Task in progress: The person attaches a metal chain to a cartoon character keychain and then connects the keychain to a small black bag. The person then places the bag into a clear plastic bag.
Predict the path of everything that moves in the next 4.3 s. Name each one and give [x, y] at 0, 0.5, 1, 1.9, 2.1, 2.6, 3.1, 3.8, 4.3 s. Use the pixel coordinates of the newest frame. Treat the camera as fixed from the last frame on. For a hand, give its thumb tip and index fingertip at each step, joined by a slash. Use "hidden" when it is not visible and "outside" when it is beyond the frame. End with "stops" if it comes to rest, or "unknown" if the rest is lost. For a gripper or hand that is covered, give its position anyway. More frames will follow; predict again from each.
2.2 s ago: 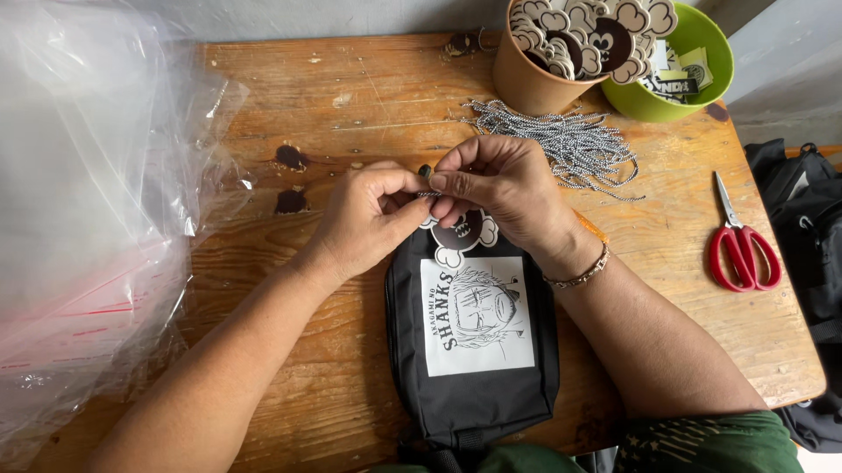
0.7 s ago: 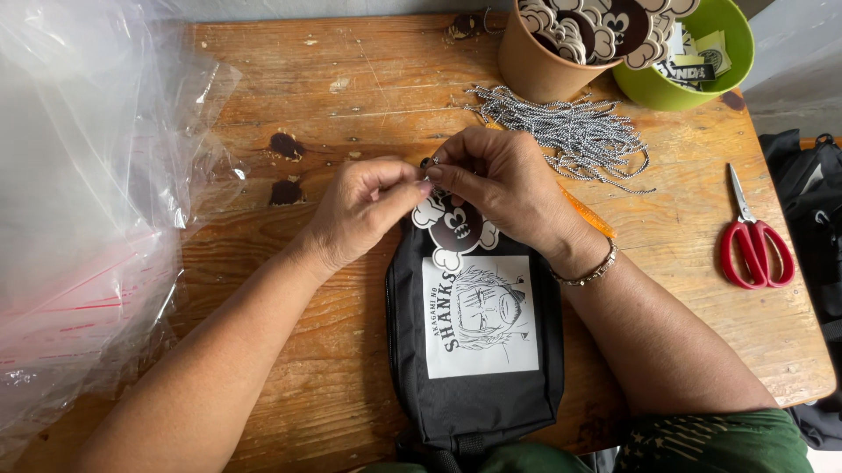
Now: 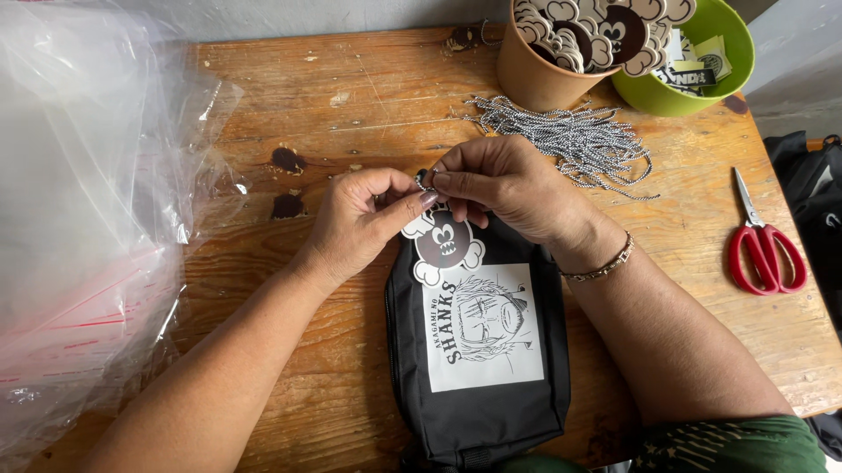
left hand: [429, 196]/[426, 197] [424, 194]/[425, 194] [425, 193]/[427, 187] [417, 174]/[421, 175] [415, 172]/[418, 177] [421, 178]/[426, 176] [427, 217]/[424, 187] [435, 201]/[426, 196] [429, 195]/[429, 197]
right hand: [436, 184]/[436, 190] [435, 195]/[438, 190] [437, 184]/[442, 177] [436, 178]/[440, 164] [442, 173]/[446, 159] [424, 199]/[426, 193] [437, 193]/[440, 181] [432, 202]/[427, 187] [432, 214]/[431, 192]

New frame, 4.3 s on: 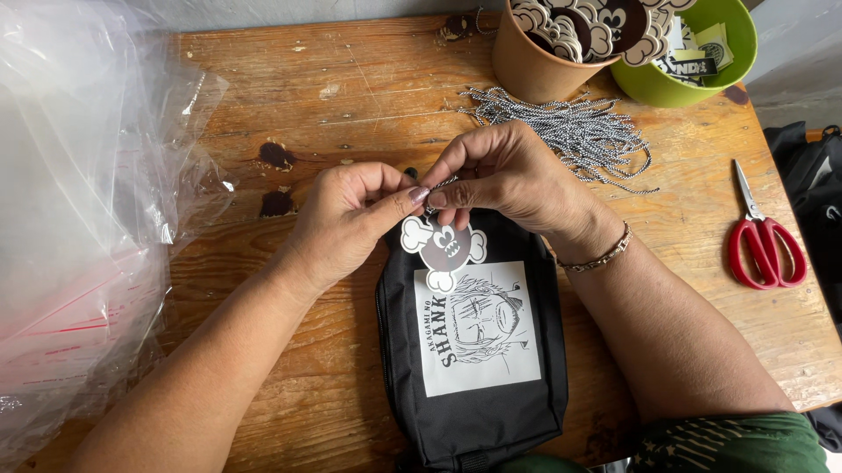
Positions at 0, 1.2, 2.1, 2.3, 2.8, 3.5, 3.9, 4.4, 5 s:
short metal ball chain: [437, 191] [439, 201] [423, 195] [425, 193] [424, 188] [411, 192] [413, 187] [399, 197] [419, 219]
left hand: [422, 191]/[423, 192] [432, 207]/[427, 203] [412, 184]/[415, 182] [411, 178]/[414, 179] [412, 170]/[416, 178] [392, 168]/[398, 170] [427, 191]/[418, 178] [419, 211]/[421, 192] [420, 228]/[423, 213]
right hand: [425, 211]/[424, 188] [431, 206]/[435, 185] [426, 180]/[419, 183] [424, 181]/[419, 176] [421, 187]/[423, 175] [443, 186]/[452, 177] [439, 238]/[449, 184] [456, 212]/[440, 207] [447, 218]/[440, 215]

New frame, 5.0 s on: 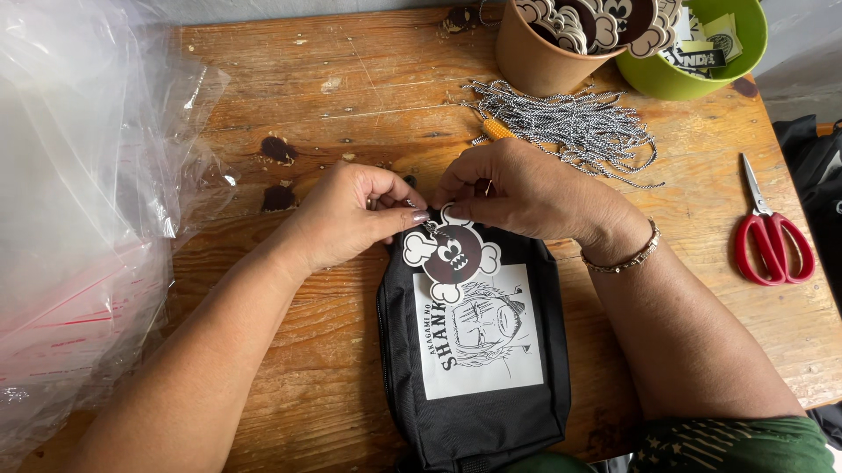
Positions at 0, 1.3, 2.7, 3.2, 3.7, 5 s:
short metal ball chain: [421, 214] [434, 190] [441, 194] [441, 187] [434, 187] [432, 165]
left hand: [422, 223]/[425, 208] [433, 200]/[434, 193] [452, 219]/[441, 216] [446, 214]/[438, 213] [438, 211]/[433, 210] [422, 198]/[420, 192]
right hand: [449, 213]/[442, 210] [448, 206]/[453, 215] [457, 210]/[465, 224] [451, 207]/[460, 220] [440, 201]/[443, 207] [437, 193]/[440, 189]

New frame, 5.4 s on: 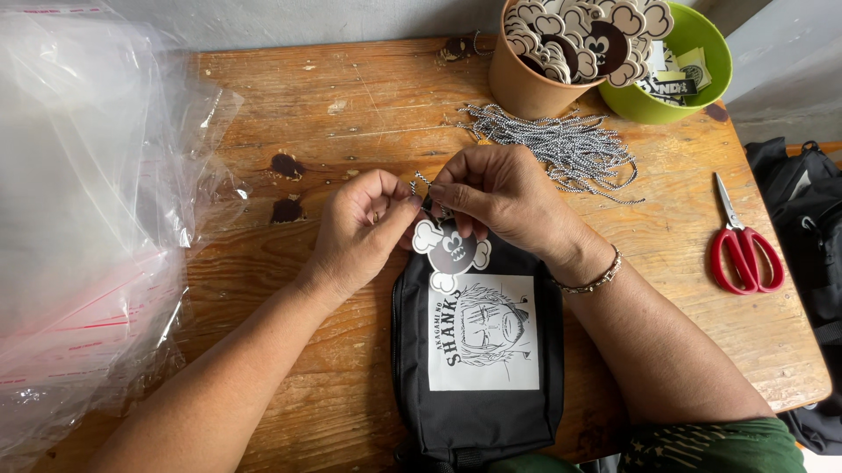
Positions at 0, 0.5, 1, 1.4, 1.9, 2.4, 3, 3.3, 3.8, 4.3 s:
short metal ball chain: [418, 183] [417, 202] [418, 197] [424, 192] [425, 199] [432, 208] [433, 216] [432, 217] [436, 214] [433, 221]
left hand: [420, 203]/[419, 205] [414, 208]/[411, 209] [420, 200]/[415, 196] [420, 189]/[417, 185] [420, 207]/[417, 200] [429, 209]/[424, 205] [435, 238]/[421, 224] [438, 256]/[423, 226] [450, 250]/[427, 231] [478, 249]/[423, 238]
right hand: [430, 196]/[433, 196] [434, 206]/[438, 209] [423, 210]/[426, 218] [425, 209]/[427, 205] [428, 202]/[432, 205] [432, 212]/[439, 203] [437, 218]/[432, 204] [435, 224]/[432, 210] [441, 218]/[436, 209] [443, 215]/[434, 213]

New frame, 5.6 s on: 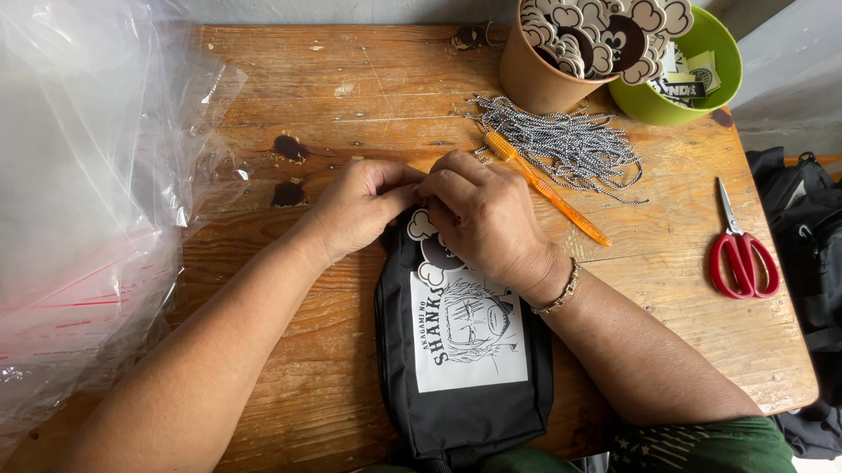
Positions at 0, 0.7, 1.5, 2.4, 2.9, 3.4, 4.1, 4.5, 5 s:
short metal ball chain: [421, 196] [418, 191] [423, 194] [422, 184] [416, 181] [408, 185] [414, 180] [420, 185] [416, 189]
left hand: [429, 188]/[443, 184] [419, 182]/[422, 182] [429, 187]/[439, 175] [415, 184]/[424, 181] [410, 186]/[421, 180] [404, 182]/[407, 165] [402, 185]/[402, 161] [419, 184]/[418, 156] [408, 194]/[415, 183]
right hand: [433, 197]/[422, 195] [429, 189]/[427, 184] [439, 198]/[439, 195] [414, 207]/[411, 197] [410, 197]/[416, 189] [416, 192]/[421, 189] [413, 191]/[420, 178] [406, 206]/[412, 199] [415, 192]/[418, 187]

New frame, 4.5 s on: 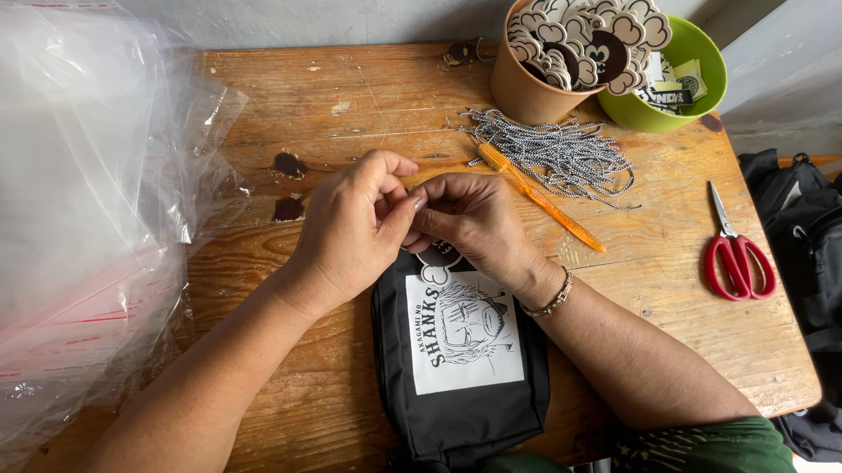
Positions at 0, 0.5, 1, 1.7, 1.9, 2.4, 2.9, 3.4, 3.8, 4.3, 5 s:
short metal ball chain: [414, 198] [412, 202] [419, 208] [415, 220] [414, 215] hidden hidden hidden hidden hidden [423, 203]
left hand: [414, 198]/[412, 171] [404, 207]/[410, 196] [416, 213]/[413, 209] [425, 228]/[426, 196] [428, 222]/[425, 200] [422, 220]/[427, 206] [418, 215]/[419, 212] [416, 213]/[419, 208] [410, 198]/[416, 205] [412, 203]/[415, 211] [415, 189]/[418, 192]
right hand: [402, 219]/[408, 212] [410, 206]/[413, 201] [423, 197]/[424, 199] [417, 218]/[422, 206] [418, 214]/[420, 203] [429, 211]/[420, 208] [417, 214]/[413, 217] [416, 214]/[415, 219] [420, 215]/[410, 217] [424, 211]/[407, 207] [443, 186]/[439, 150]

